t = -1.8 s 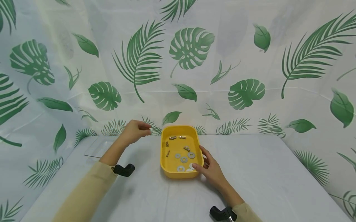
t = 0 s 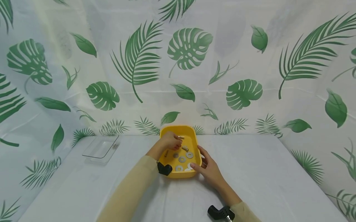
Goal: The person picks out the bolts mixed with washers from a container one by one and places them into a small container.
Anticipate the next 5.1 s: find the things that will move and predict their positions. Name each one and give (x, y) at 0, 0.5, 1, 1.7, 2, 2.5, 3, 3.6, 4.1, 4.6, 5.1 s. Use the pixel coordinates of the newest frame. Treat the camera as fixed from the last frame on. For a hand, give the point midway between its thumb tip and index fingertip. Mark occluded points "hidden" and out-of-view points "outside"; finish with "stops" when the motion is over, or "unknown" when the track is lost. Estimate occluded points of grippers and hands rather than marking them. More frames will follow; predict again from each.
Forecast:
silver hex bolt: (185, 149) (185, 149) (190, 147) (192, 145) (192, 145) (193, 144) (192, 141) (186, 139) (179, 136) (169, 137) (153, 134)
left hand: (188, 143) (191, 145) (195, 143) (197, 144) (197, 144) (199, 144) (199, 141) (196, 142) (189, 138) (178, 137) (163, 135)

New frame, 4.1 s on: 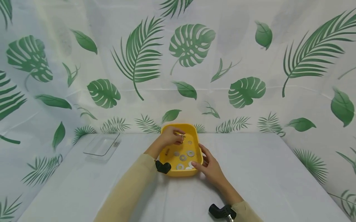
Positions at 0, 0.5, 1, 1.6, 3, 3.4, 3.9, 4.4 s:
silver hex bolt: (181, 134) (171, 135) (154, 132) (136, 130) (110, 132) (108, 134) (110, 135) (109, 138)
left hand: (190, 136) (179, 136) (164, 133) (147, 130) (122, 133) (120, 135) (121, 138) (120, 141)

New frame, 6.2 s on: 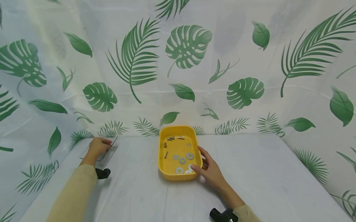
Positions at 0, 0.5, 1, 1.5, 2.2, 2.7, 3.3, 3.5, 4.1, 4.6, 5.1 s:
silver hex bolt: (181, 138) (181, 138) (181, 138) (181, 138) (181, 138) (181, 138) (181, 138) (181, 138) (185, 138) (188, 139) (189, 141)
left hand: (116, 145) (118, 138) (128, 131) (150, 130) (173, 128) (181, 131) (183, 135) (183, 136) (188, 136) (191, 138) (195, 137)

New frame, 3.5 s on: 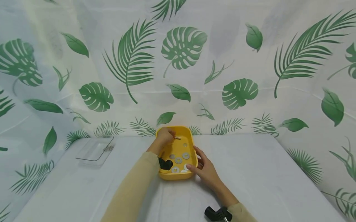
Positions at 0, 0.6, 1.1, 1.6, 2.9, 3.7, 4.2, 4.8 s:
silver hex bolt: (177, 139) (181, 138) (184, 139) (185, 141) (186, 143) (178, 138) (168, 137) (147, 137)
left hand: (180, 136) (184, 136) (188, 138) (191, 137) (194, 140) (187, 135) (177, 136) (157, 136)

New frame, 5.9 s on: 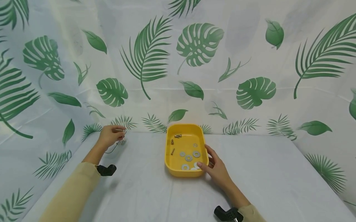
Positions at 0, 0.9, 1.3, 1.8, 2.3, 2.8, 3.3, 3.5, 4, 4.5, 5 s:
silver hex bolt: (122, 131) (113, 135) (113, 137) (114, 139) (117, 140) hidden hidden hidden hidden hidden hidden
left hand: (131, 131) (125, 136) (124, 138) (124, 140) (124, 140) (129, 131) (150, 130) (163, 133) (183, 139) (184, 143) (186, 145)

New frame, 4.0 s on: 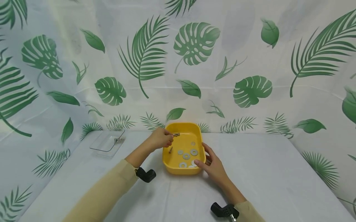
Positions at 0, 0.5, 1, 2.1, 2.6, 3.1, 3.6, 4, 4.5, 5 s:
thin dark bolt: (171, 150) (171, 150) hidden (186, 142) (189, 136) (189, 136) (189, 136) (193, 136) (195, 138) (195, 141)
left hand: (180, 137) (181, 141) (184, 144) (189, 139) (190, 141) (191, 135) (191, 135) (193, 134) (200, 135) (201, 137)

